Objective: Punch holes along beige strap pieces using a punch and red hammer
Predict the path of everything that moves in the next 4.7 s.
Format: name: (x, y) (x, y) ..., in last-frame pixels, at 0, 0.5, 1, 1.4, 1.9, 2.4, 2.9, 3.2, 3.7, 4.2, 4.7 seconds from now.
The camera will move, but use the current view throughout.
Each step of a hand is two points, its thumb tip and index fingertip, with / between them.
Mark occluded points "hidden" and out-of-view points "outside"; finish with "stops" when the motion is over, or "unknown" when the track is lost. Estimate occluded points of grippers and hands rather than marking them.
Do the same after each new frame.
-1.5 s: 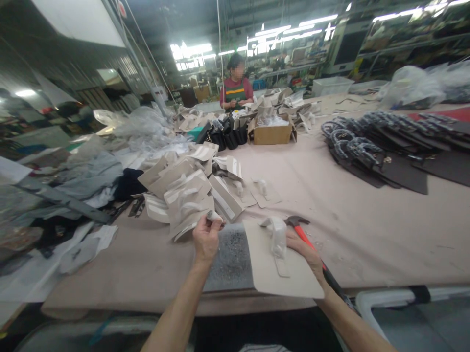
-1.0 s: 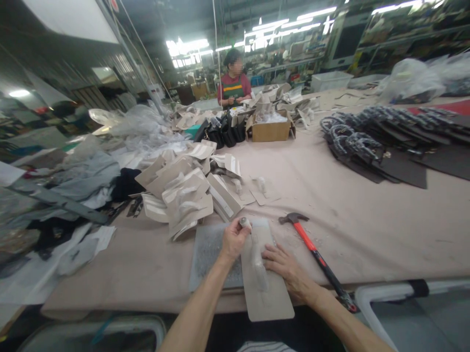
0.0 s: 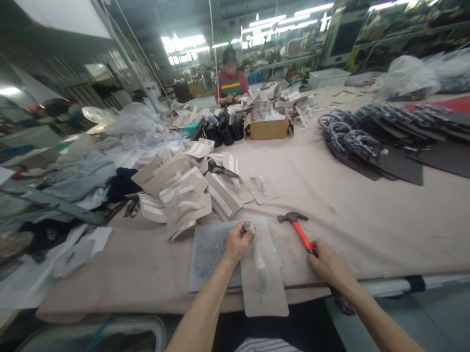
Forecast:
red claw hammer: (314, 252) (309, 240) (324, 223) (303, 244) (310, 248) (310, 248) (310, 248) (310, 248) (310, 248) (310, 248) (310, 239)
metal hole punch: (250, 228) (252, 231) (252, 230) (253, 232) (251, 231) (234, 212) (232, 218) (244, 222) (251, 225) (252, 226) (256, 228)
beige panel with strap: (262, 269) (262, 269) (262, 269) (262, 269) (262, 269) (256, 261) (269, 261) (262, 264) (265, 264) stops
left hand: (255, 232)/(254, 229) (255, 236)/(256, 232) (255, 237)/(256, 235) (255, 237)/(257, 235) (255, 237)/(256, 235) (241, 214)/(241, 212) (239, 219)/(238, 215) (251, 225)/(249, 220) (257, 228)/(256, 224) (257, 229)/(257, 225) (259, 233)/(260, 231)
right hand: (313, 253)/(311, 253) (300, 234)/(304, 246) (307, 220)/(310, 230) (300, 247)/(304, 253) (262, 272)/(254, 271) (272, 253)/(267, 252) (268, 247)/(270, 236) (256, 251)/(258, 240) (255, 249)/(257, 247) (309, 249)/(312, 249) (298, 236)/(304, 245)

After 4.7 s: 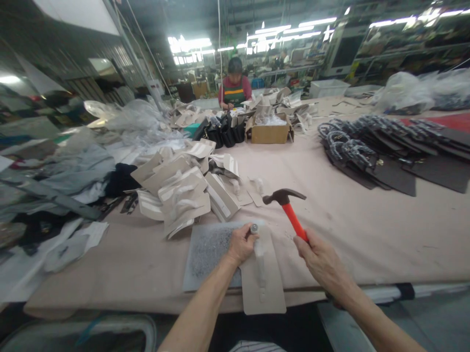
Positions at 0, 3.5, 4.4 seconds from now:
red claw hammer: (305, 242) (306, 254) (306, 254)
metal hole punch: (253, 231) (224, 230) (245, 225)
beige panel with strap: (259, 191) hidden (256, 267)
left hand: (256, 236)/(257, 234) (227, 233)/(227, 229) (251, 229)/(249, 224)

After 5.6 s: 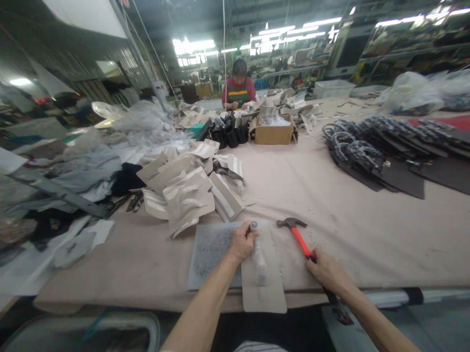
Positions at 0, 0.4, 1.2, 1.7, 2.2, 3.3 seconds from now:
red claw hammer: (311, 257) (306, 240) (302, 249) (310, 253) stops
metal hole punch: (253, 228) (254, 228) (253, 230) (252, 230) (235, 214) (251, 229)
left hand: (256, 233)/(257, 233) (256, 234)/(258, 232) (256, 235)/(258, 233) (256, 233)/(256, 229) (242, 216)/(240, 212) (256, 233)/(256, 230)
right hand: (308, 260)/(310, 261) (294, 239)/(300, 248) (298, 251)/(302, 259) (264, 274)/(254, 273) (259, 248)/(261, 245) (308, 254)/(309, 256)

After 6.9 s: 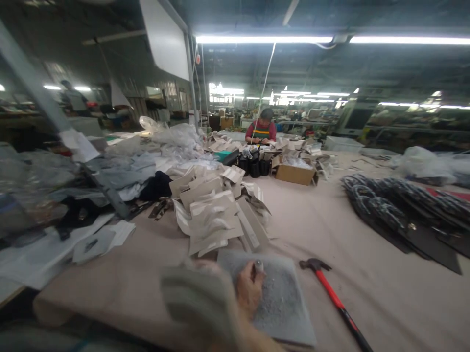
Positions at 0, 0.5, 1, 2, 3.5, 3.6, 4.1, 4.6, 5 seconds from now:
red claw hammer: (338, 305) (338, 305) (338, 305) (338, 305) (337, 302) (348, 295) (338, 304) (348, 313) (348, 313)
metal hole punch: hidden (258, 267) (257, 267) (277, 262) (281, 271) (282, 271) (281, 270) (282, 272) (258, 239)
beige panel with strap: (253, 225) (253, 225) (263, 247) (298, 323) (302, 329) (302, 329) (302, 329) (302, 329) (300, 306)

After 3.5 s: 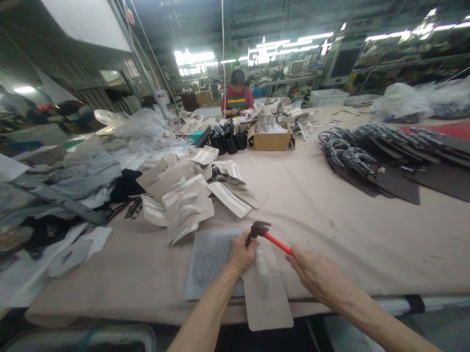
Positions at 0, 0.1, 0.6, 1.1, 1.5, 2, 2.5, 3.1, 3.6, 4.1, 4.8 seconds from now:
red claw hammer: (295, 255) (302, 248) (301, 255) (312, 260) (312, 260) (312, 260) (312, 260) (310, 258) (307, 258) (332, 230) (303, 255)
metal hole punch: (253, 239) (254, 238) (254, 237) (254, 239) (224, 215) (253, 229) (251, 232) (251, 234) (255, 237) stops
beige panel with strap: (265, 284) (265, 284) (265, 284) (265, 284) (266, 265) (268, 279) stops
left hand: (256, 242)/(258, 240) (256, 242)/(257, 241) (257, 243)/(259, 238) (259, 243)/(258, 239) (234, 219)/(230, 216) (257, 234)/(256, 230) (258, 236)/(256, 233) (257, 238)/(257, 234) (258, 241)/(259, 239) stops
right hand: (291, 251)/(297, 259) (294, 245)/(300, 255) (294, 257)/(297, 262) (275, 273)/(262, 265) (271, 258)/(269, 253) (259, 260)/(258, 250) (255, 258)/(258, 257) (299, 253)/(303, 249) (298, 248)/(303, 255) (305, 226)/(311, 236) (295, 255)/(295, 252)

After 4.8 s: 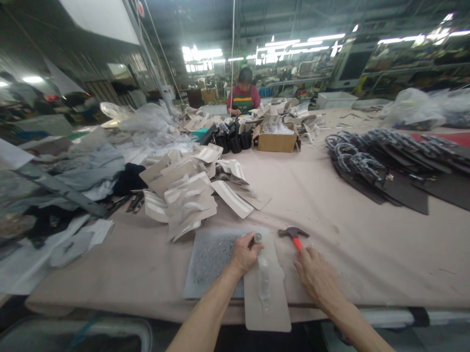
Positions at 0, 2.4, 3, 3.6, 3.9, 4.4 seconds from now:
metal hole punch: (258, 240) (222, 236) (236, 231) (247, 234) stops
beige panel with strap: (233, 199) (282, 261) (261, 282) (260, 277) stops
left hand: (260, 245)/(262, 242) (227, 235)/(224, 232) (243, 233)/(240, 229) (253, 236)/(251, 235) (255, 238)/(253, 235) (255, 241)/(254, 237)
right hand: (296, 259)/(297, 257) (292, 254)/(291, 257) (272, 274)/(276, 260) (251, 275)/(249, 260) (251, 279)/(249, 262) (251, 279)/(250, 262)

